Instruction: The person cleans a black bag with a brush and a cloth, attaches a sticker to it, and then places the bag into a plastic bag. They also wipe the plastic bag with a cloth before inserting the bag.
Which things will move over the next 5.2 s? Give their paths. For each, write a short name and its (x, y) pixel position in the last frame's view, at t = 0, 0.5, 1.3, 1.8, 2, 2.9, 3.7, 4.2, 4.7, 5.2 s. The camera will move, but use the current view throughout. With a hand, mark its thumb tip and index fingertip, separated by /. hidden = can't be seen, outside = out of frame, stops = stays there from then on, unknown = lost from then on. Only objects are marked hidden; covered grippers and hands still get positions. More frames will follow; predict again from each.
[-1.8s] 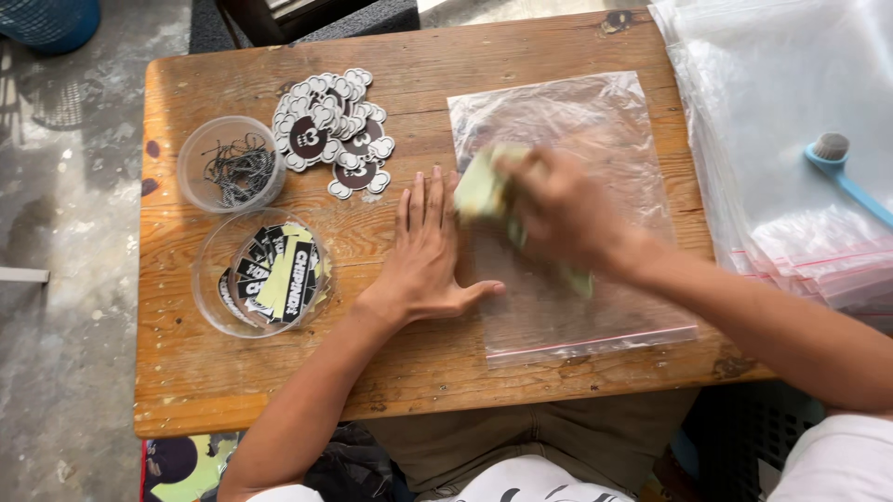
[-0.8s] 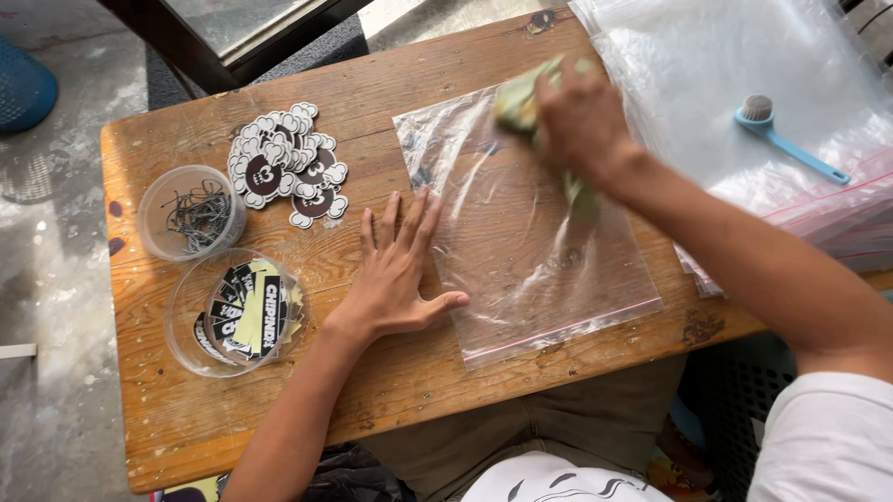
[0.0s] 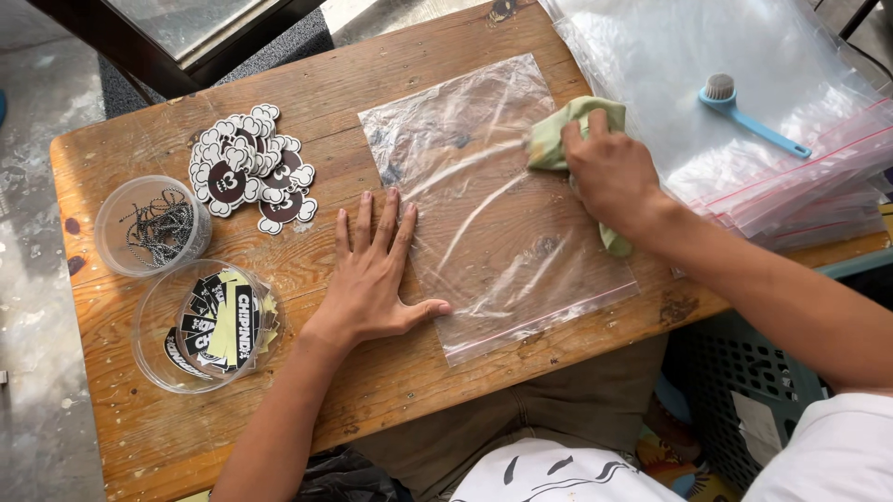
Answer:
light green cloth: (572, 137) (532, 232) (421, 252) (438, 307) (409, 259) (399, 172) (503, 58) (469, 202) (502, 200) (559, 227)
left hand: (454, 317)/(412, 207) (454, 318)/(414, 208) (405, 255)/(402, 199) (399, 268)/(394, 190) (418, 306)/(373, 191) (438, 287)/(365, 190) (441, 298)/(409, 208) (442, 292)/(398, 207) (439, 291)/(405, 204) (431, 272)/(407, 209)
right hand: (587, 161)/(577, 128) (557, 256)/(542, 222) (425, 269)/(414, 244) (466, 311)/(441, 293) (432, 272)/(407, 247) (413, 163)/(393, 134) (532, 56)/(527, 50) (487, 220)/(467, 199) (527, 209)/(510, 183) (583, 238)/(564, 207)

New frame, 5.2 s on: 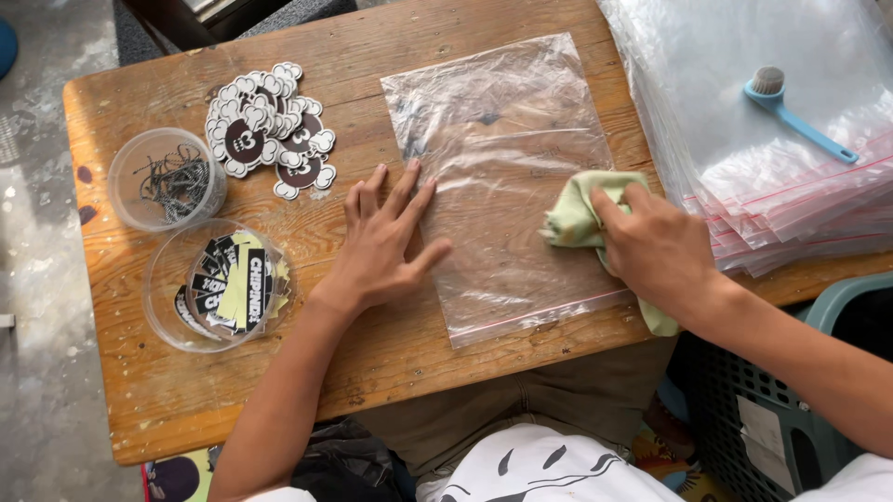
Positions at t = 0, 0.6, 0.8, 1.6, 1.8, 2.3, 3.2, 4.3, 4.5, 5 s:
light green cloth: (589, 212) (454, 343) (446, 269) (429, 37) (437, 106) (553, 43) (619, 120) (565, 146) (445, 190) (456, 334)
clear zip plastic bag: (505, 188) (505, 188) (505, 188) (505, 188) (505, 188) (505, 188) (527, 241) (533, 182) (511, 176) (511, 176)
left hand: (453, 248)/(433, 181) (420, 219)/(428, 178) (417, 235)/(413, 158) (447, 263)/(407, 162) (460, 260)/(416, 165) (467, 275)/(436, 175) (446, 196)/(454, 204) (447, 191)/(432, 152) (419, 202)/(433, 154) (430, 196)/(426, 146)
right hand: (613, 225)/(596, 191) (481, 357)/(439, 350) (477, 271)/(437, 251) (433, 33)/(446, 39) (444, 86)/(448, 75) (564, 40)/(575, 50) (640, 90)/(634, 91) (587, 116)/(577, 98) (464, 189)/(444, 151) (468, 365)/(448, 337)

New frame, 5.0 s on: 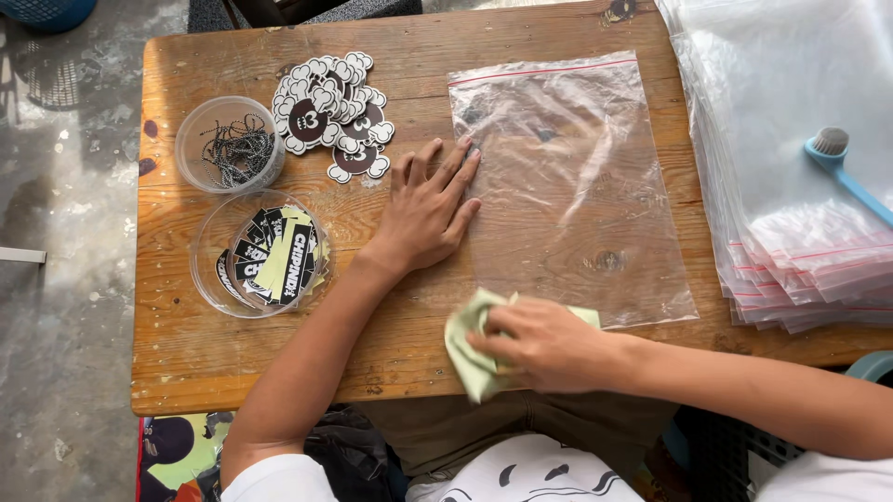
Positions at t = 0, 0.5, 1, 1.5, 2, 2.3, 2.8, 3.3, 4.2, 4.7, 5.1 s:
light green cloth: (481, 342) (470, 217) (476, 59) (491, 197) (612, 52) (514, 234) (624, 175) (641, 250) (465, 280) (473, 347) (458, 194)
left hand: (475, 203)/(480, 155) (502, 294)/(446, 169) (497, 287)/(453, 166) (500, 298)/(460, 170) (498, 294)/(483, 181) (500, 316)/(486, 189) (502, 312)/(488, 191) (498, 316)/(487, 193) (456, 196)/(475, 176) (454, 205)/(468, 163) (483, 283)/(432, 165)
right hand: (489, 375)/(473, 343) (477, 234)/(466, 202) (482, 57)/(498, 65) (492, 210)/(499, 192) (633, 57)/(641, 41) (522, 252)/(514, 222) (640, 187)/(647, 161) (653, 282)/(659, 234) (486, 288)/(471, 260) (491, 355)/(470, 339) (459, 211)/(449, 191)

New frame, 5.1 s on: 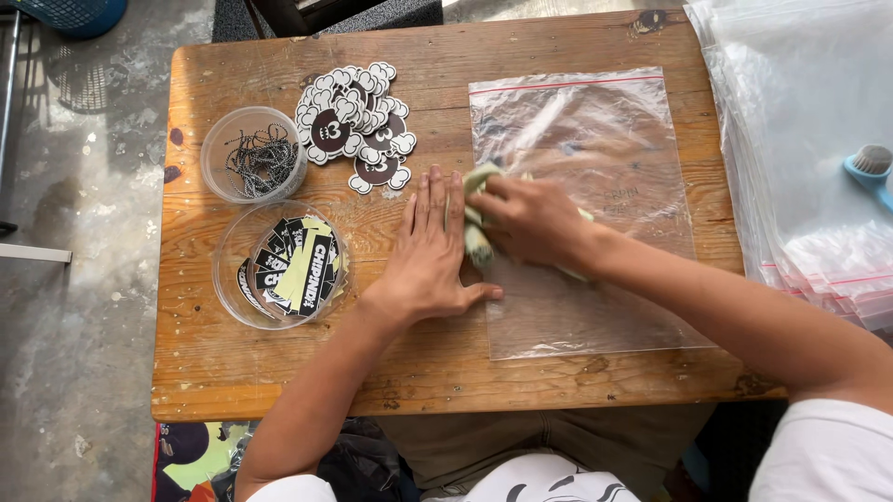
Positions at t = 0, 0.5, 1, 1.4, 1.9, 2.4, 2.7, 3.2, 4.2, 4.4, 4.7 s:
light green cloth: (481, 209) (520, 58) (619, 99) (561, 225) (659, 241) (787, 49) (823, 90) stops
clear zip plastic bag: (583, 212) (583, 212) (583, 212) (583, 212) (583, 212) (592, 217) (590, 215) (568, 184) (576, 180) (576, 177) (569, 166)
left hand: (506, 300)/(457, 179) (508, 297)/(478, 183) (502, 298)/(514, 209) (501, 306)/(542, 244) (507, 304)/(546, 250) (532, 295)/(535, 280) (528, 256)/(528, 245) (453, 203)/(428, 159) (553, 295)/(545, 293) (546, 303)/(538, 282) (477, 283)/(489, 248)
right hand: (481, 225)/(472, 205) (533, 54)/(535, 52) (644, 102)/(640, 88) (590, 240)/(585, 211) (686, 257)/(691, 227) (805, 89)/(868, 40) (744, 244)/(690, 180) (666, 243)/(656, 248) (620, 285)/(624, 276) (631, 272)/(631, 269) (687, 270)/(666, 235)

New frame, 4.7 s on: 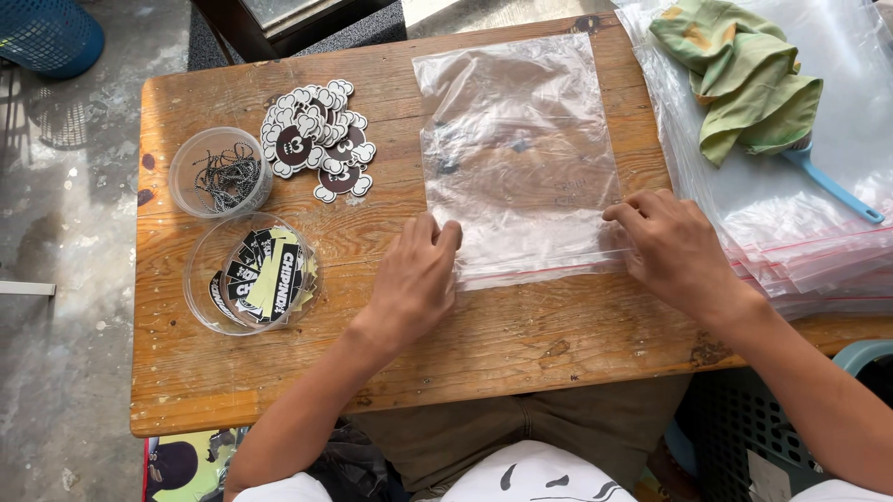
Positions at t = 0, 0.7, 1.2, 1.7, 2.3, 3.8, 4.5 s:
black pouch bag with red lining and cartoon tag: hidden outside outside outside outside (560, 292) (577, 307)
left hand: (441, 276)/(449, 241) (594, 330)/(590, 315) outside (827, 408)/(843, 392) outside (505, 210)/(493, 209) (528, 257)/(518, 242)
right hand: (636, 249)/(613, 217) (788, 350)/(794, 302) outside outside outside (553, 255)/(559, 180) (574, 257)/(570, 225)

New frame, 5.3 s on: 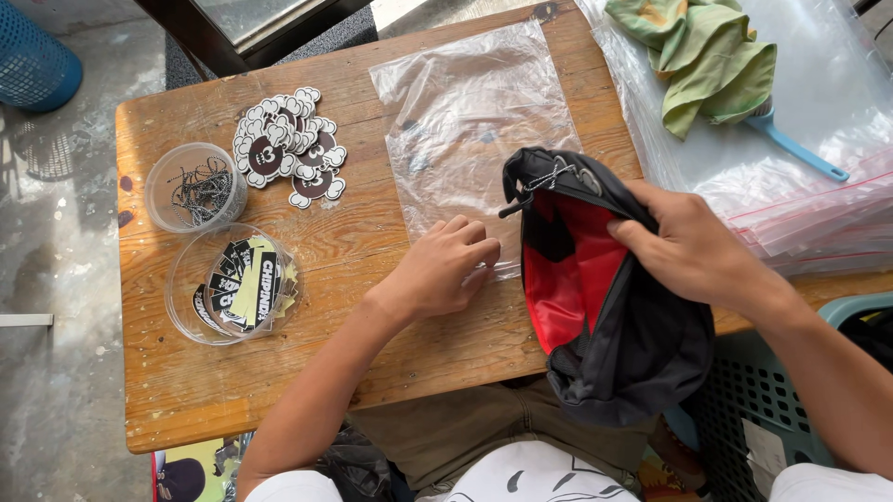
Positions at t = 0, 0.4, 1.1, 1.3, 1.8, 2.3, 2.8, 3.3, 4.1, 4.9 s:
clear zip plastic bag: (477, 151) (480, 149) (486, 146) (485, 135) (470, 139) (449, 132) (461, 151) (466, 150) (465, 148) (479, 145)
black pouch bag with red lining and cartoon tag: (614, 286) (634, 288) (617, 354) (612, 366) (604, 324) (529, 298) (527, 294) (518, 290) (498, 256) (488, 218)
left hand: (490, 272)/(489, 262) (495, 278)/(489, 267) (496, 217)/(485, 230) (490, 204)/(479, 220) (507, 206)/(502, 214) (484, 237)/(476, 235) (487, 280)/(471, 258) (462, 328)/(435, 244) (458, 352)/(435, 241) (450, 362)/(446, 255)
right hand: (618, 223)/(596, 213) (643, 219)/(636, 228) (608, 300)/(574, 267) (599, 314)/(568, 288) (572, 254)/(564, 245) (579, 216)/(606, 185) (584, 218)/(597, 216) (601, 345)/(580, 203) (582, 340)/(570, 206) (580, 280)/(581, 223)

